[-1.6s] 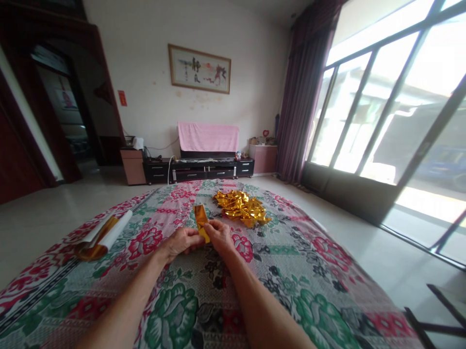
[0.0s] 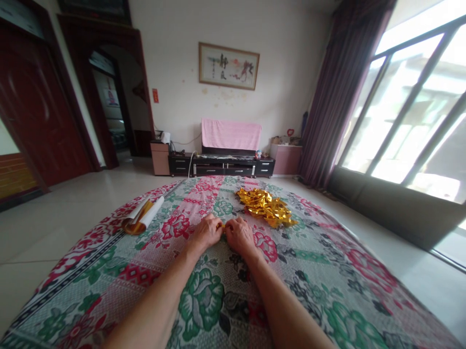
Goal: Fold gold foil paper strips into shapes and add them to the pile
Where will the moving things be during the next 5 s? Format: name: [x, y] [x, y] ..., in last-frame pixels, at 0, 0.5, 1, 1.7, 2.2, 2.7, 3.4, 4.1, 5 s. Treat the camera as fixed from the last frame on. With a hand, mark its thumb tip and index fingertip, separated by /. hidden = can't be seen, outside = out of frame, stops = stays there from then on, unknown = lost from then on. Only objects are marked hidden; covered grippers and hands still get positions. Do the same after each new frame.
left hand: [221, 226]/[222, 227] [215, 228]/[217, 225] [205, 226]/[214, 224] [213, 223]/[217, 217] [213, 221]/[218, 221] [214, 224]/[217, 226] [215, 222]/[219, 218] [215, 231]/[220, 230] [216, 225]/[222, 227]
right hand: [229, 226]/[226, 228] [233, 229]/[228, 229] [240, 230]/[234, 226] [242, 229]/[236, 225] [243, 224]/[237, 223] [243, 229]/[238, 222] [240, 224]/[236, 223] [241, 230]/[235, 229] [236, 222]/[231, 219]

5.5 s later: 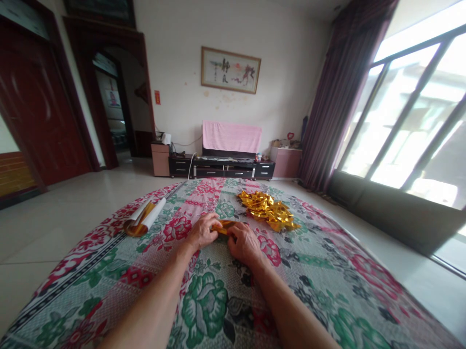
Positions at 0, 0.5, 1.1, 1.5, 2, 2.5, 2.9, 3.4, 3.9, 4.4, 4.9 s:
gold foil paper sheet with white backing: [225, 227] [226, 225] [224, 227] [225, 228] [226, 228] [225, 230] [227, 220] [224, 222] [231, 228] [233, 229] [235, 230]
left hand: [215, 231]/[222, 228] [218, 230]/[219, 232] [218, 228]/[216, 231] [218, 229]/[216, 228] [218, 228]/[216, 225] [218, 228]/[218, 226] [220, 211]/[216, 204] [221, 211]/[221, 209] [228, 213]/[228, 212] [231, 215]/[232, 213] [231, 213]/[231, 219]
right hand: [233, 237]/[228, 237] [235, 232]/[233, 238] [236, 230]/[234, 232] [236, 231]/[233, 225] [235, 231]/[234, 225] [234, 232]/[234, 233] [228, 226]/[230, 229] [224, 228]/[226, 228] unknown

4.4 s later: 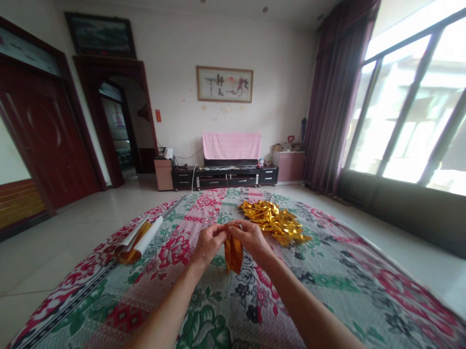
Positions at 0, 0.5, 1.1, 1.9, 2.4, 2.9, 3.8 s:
gold foil paper sheet with white backing: [233, 249] [235, 250] [234, 249] [238, 246] [239, 247] [241, 246] [242, 241]
left hand: [230, 232]/[231, 230] [229, 230]/[230, 237] [230, 230]/[229, 236] [236, 241]/[238, 251] [236, 242]/[237, 252] unknown
right hand: [229, 227]/[227, 228] [230, 225]/[229, 227] [231, 226]/[228, 229] [235, 221]/[233, 224] [235, 221]/[234, 226] [238, 219]/[237, 221] [244, 214]/[242, 217]

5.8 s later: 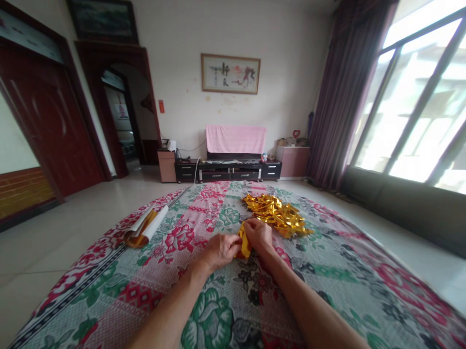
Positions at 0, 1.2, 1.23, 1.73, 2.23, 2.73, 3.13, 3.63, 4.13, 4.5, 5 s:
gold foil paper sheet with white backing: [244, 241] [240, 246] [240, 246] [242, 247] [242, 245] [241, 246] [240, 249] [239, 248] [237, 249] [237, 246] [240, 239]
left hand: [239, 245]/[243, 246] [238, 249]/[240, 255] [238, 249]/[240, 255] [236, 251]/[241, 254] [236, 250]/[240, 255] [235, 250]/[240, 255] [234, 251]/[235, 260] [229, 255]/[232, 265] [224, 263]/[232, 266] [230, 238]/[233, 237] [242, 237]/[239, 233]
right hand: [248, 223]/[244, 224] [243, 228]/[242, 233] [243, 228]/[242, 232] [240, 230]/[242, 232] [242, 225]/[244, 227] [243, 226]/[245, 228] [240, 229]/[244, 230] [240, 230]/[244, 230] [240, 229]/[244, 231] [240, 230]/[244, 228] [246, 225]/[244, 227]

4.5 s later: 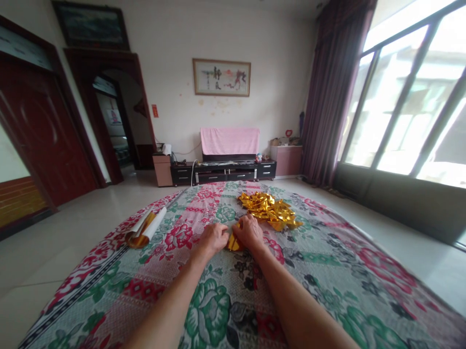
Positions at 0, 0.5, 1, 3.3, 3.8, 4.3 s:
gold foil paper sheet with white backing: [233, 241] [236, 235] [226, 223] [231, 233] [234, 237] [234, 236]
left hand: [226, 234]/[229, 233] [237, 232]/[234, 229] [228, 219]/[229, 219] [227, 224]/[226, 225] [229, 229]/[225, 209] [229, 233]/[229, 234]
right hand: [236, 226]/[239, 224] [241, 221]/[240, 223] [242, 214]/[241, 211] [240, 222]/[237, 213] [239, 223]/[237, 214] [240, 217]/[240, 211]

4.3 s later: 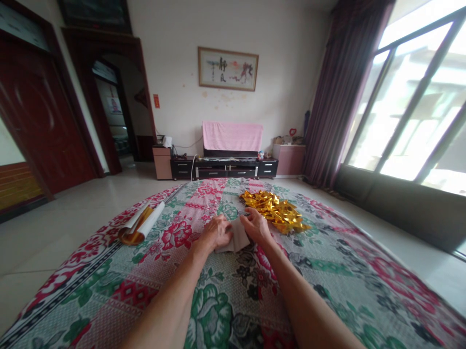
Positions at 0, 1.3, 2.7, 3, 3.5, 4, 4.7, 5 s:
gold foil paper sheet with white backing: [237, 237] [228, 237] stops
right hand: [244, 217]/[243, 210] [238, 232]/[230, 231] [234, 240]/[229, 233] [235, 242]/[230, 231] [235, 244]/[232, 235] [235, 239]/[233, 237] [239, 249]/[236, 254] [233, 231]/[227, 232]

